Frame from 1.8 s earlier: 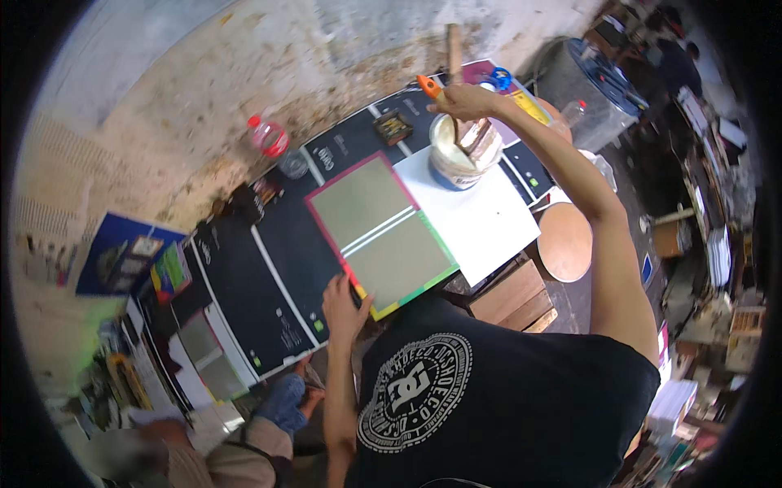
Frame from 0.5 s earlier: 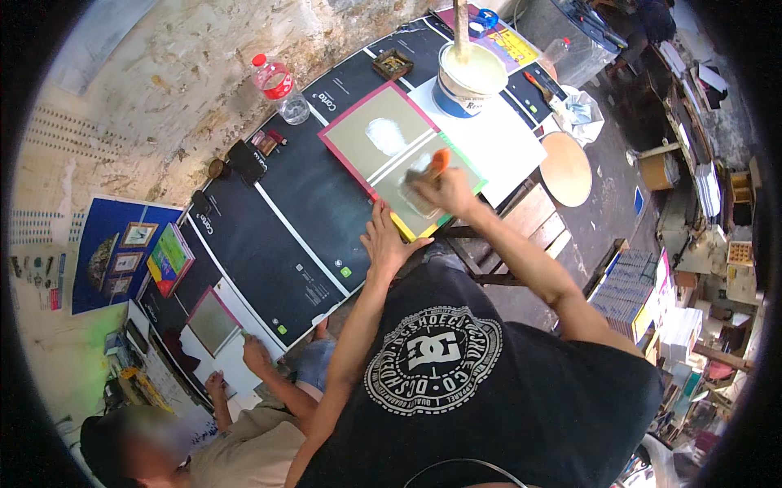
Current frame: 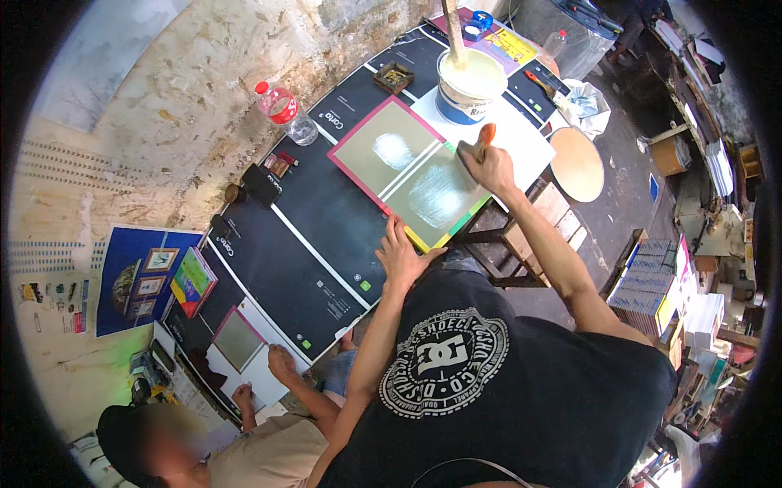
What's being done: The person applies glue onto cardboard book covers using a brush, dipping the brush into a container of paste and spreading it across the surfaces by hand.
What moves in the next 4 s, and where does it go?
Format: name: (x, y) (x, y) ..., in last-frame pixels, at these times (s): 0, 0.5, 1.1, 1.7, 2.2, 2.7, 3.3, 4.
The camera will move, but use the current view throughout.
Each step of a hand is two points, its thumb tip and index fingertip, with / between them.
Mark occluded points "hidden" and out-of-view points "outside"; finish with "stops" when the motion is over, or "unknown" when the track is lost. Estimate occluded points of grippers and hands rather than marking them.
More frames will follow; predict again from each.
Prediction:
wide brush with orange-tipped handle: (478, 150) (391, 146) (390, 156) (395, 120) (381, 95) (422, 100) (479, 118) (521, 163)
right hand: (462, 153)/(477, 160) (395, 148)/(383, 139) (386, 167)/(399, 169) (390, 140)/(392, 134) (379, 107)/(379, 101) (407, 106)/(410, 91) (461, 128)/(467, 125) (509, 167)/(515, 171)

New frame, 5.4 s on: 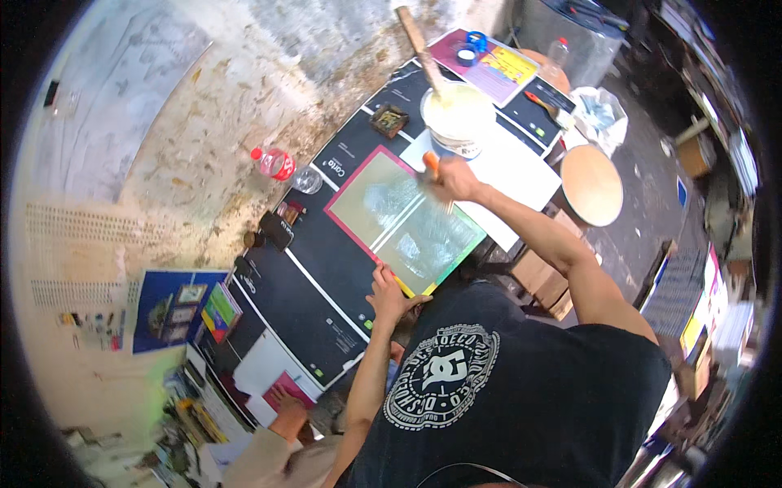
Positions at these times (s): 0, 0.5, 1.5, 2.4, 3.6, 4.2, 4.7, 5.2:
wide brush with orange-tipped handle: (435, 178) (362, 162) (330, 198) (360, 147) (342, 223) (367, 247) (388, 223) (387, 219)
left hand: (429, 299)/(384, 267) (455, 260)/(431, 256) (457, 261)/(439, 257) (452, 259)/(440, 257) (385, 153)/(378, 180) (385, 154)/(382, 180) (391, 152)/(387, 165) (386, 156)/(377, 164)
right hand: (428, 186)/(433, 180) (366, 170)/(363, 165) (344, 205)/(332, 202) (363, 156)/(361, 149) (348, 227)/(334, 215) (366, 254)/(349, 244) (392, 231)/(377, 220) (394, 226)/(380, 217)

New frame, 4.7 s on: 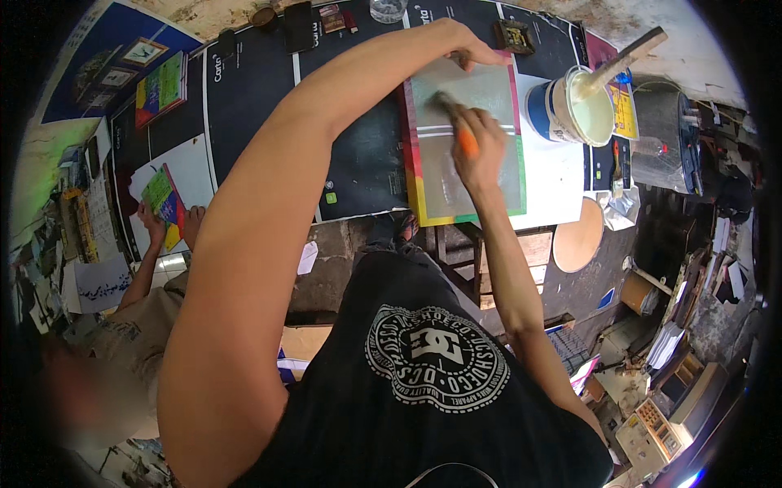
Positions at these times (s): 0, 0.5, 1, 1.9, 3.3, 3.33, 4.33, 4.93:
wide brush with orange-tipped handle: (458, 123) (458, 118) (431, 177) (448, 280) (592, 254) (591, 246) (472, 118) (488, 89)
left hand: (509, 67)/(477, 66) (492, 61)/(461, 55) (490, 63)/(463, 55) (488, 58)/(459, 47) (461, 108)/(450, 90) (454, 132)/(444, 113) (437, 206)/(422, 163) (439, 207)/(416, 161)
right hand: (453, 133)/(450, 110) (457, 129)/(454, 110) (438, 189)/(425, 164) (455, 271)/(438, 252) (568, 258)/(571, 246) (567, 248)/(571, 238) (464, 115)/(474, 118) (483, 90)/(487, 78)

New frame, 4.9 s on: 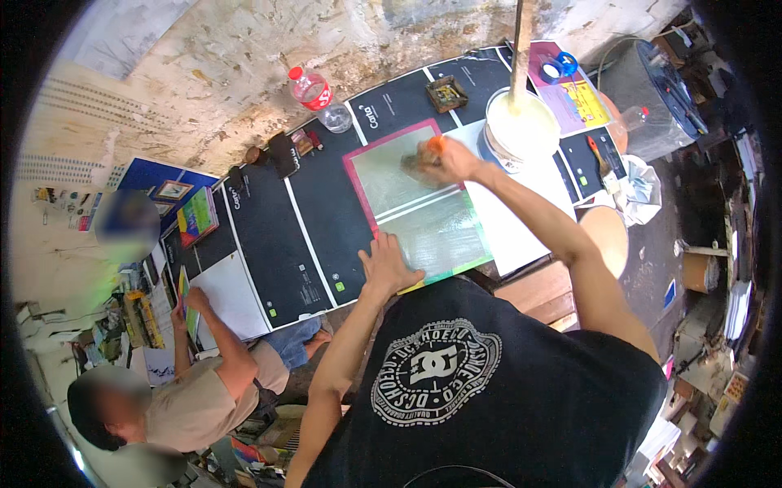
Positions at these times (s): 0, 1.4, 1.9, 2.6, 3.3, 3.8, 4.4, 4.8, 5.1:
wide brush with orange-tipped handle: (428, 159) (338, 97) (435, 151) (494, 191) (590, 300) (612, 177) (525, 124) (526, 107) (539, 101)
cardboard book cover with coloured edges: (418, 204) (417, 203) (400, 210) (395, 218) (338, 233) (219, 292) stops
left hand: (419, 273)/(391, 240) (397, 239)/(377, 229) (355, 215)/(355, 216) (359, 211)/(359, 212) (317, 237)/(320, 238) (277, 253)/(275, 253) (342, 299)/(339, 294) (355, 301)/(349, 295) (363, 297)/(356, 289)
right hand: (422, 162)/(425, 149) (347, 114)/(346, 99) (413, 152)/(426, 158) (467, 185)/(479, 199) (592, 289)/(595, 285) (599, 168)/(601, 162) (524, 117)/(536, 118) (519, 92)/(529, 98) (521, 85)/(532, 93)

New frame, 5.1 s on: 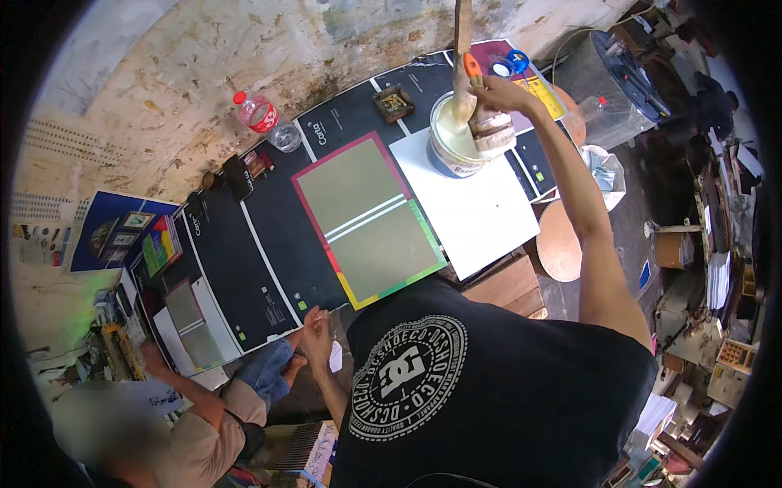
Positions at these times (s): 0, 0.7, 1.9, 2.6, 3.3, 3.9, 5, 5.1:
wide brush with orange-tipped handle: (484, 104) (409, 159) (438, 221) (477, 223) (382, 191) (467, 201) (450, 263) (406, 271)
left hand: (325, 316)/(318, 309) (379, 303)/(355, 256) (378, 304)/(345, 255) stops
right hand: (465, 89)/(477, 96) (390, 158)/(401, 162) (417, 229)/(432, 223) (451, 224)/(466, 227) (366, 197)/(379, 195) (443, 193)/(453, 211) (427, 262)/(441, 270) (399, 267)/(418, 274)

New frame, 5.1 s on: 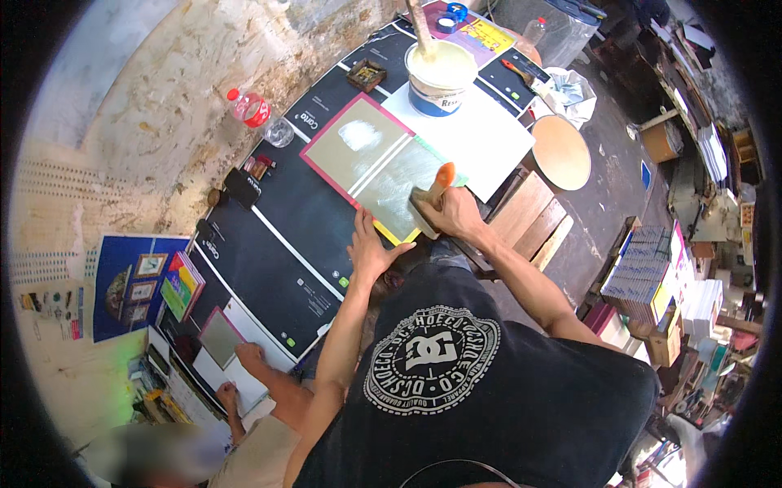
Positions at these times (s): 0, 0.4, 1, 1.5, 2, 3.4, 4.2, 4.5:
wide brush with orange-tipped handle: (435, 198) (512, 122) (399, 94) (350, 75) (368, 91) (377, 163) (548, 135) (500, 69)
left hand: (415, 247)/(367, 209) (415, 245)/(366, 211) (407, 236)/(358, 205) (406, 247)/(360, 213) (407, 244)/(361, 211) (409, 238)/(361, 210) (407, 241)/(361, 214) (416, 203)/(388, 194)
right hand: (428, 193)/(446, 199) (489, 130)/(497, 125) (389, 109)/(393, 102) (344, 92)/(340, 83) (362, 101)/(370, 94) (374, 163)/(384, 160) (533, 128)/(542, 129) (481, 70)/(486, 69)

